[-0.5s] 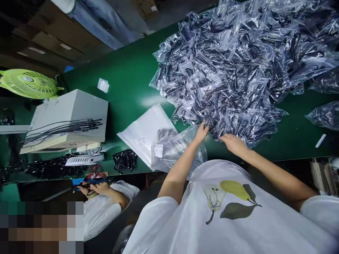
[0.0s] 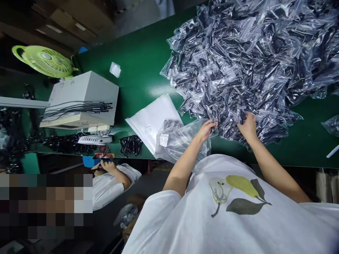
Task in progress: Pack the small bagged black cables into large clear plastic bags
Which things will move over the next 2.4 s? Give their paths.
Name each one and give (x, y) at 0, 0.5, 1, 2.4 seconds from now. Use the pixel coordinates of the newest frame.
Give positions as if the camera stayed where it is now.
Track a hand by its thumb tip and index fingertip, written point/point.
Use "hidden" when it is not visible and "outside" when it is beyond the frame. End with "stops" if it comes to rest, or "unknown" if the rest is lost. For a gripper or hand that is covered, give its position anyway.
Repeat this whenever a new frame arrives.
small bagged black cables: (213, 126) (209, 134) (219, 153) (216, 149)
small bagged black cable: (242, 119) (242, 141) (236, 147) hidden
left hand: (216, 124)/(217, 120) (214, 129)/(213, 128) (220, 143)/(227, 145) (218, 145)/(219, 141)
right hand: (237, 123)/(245, 113) (242, 134)/(239, 133) (232, 147)/(228, 142) (258, 137)/(248, 135)

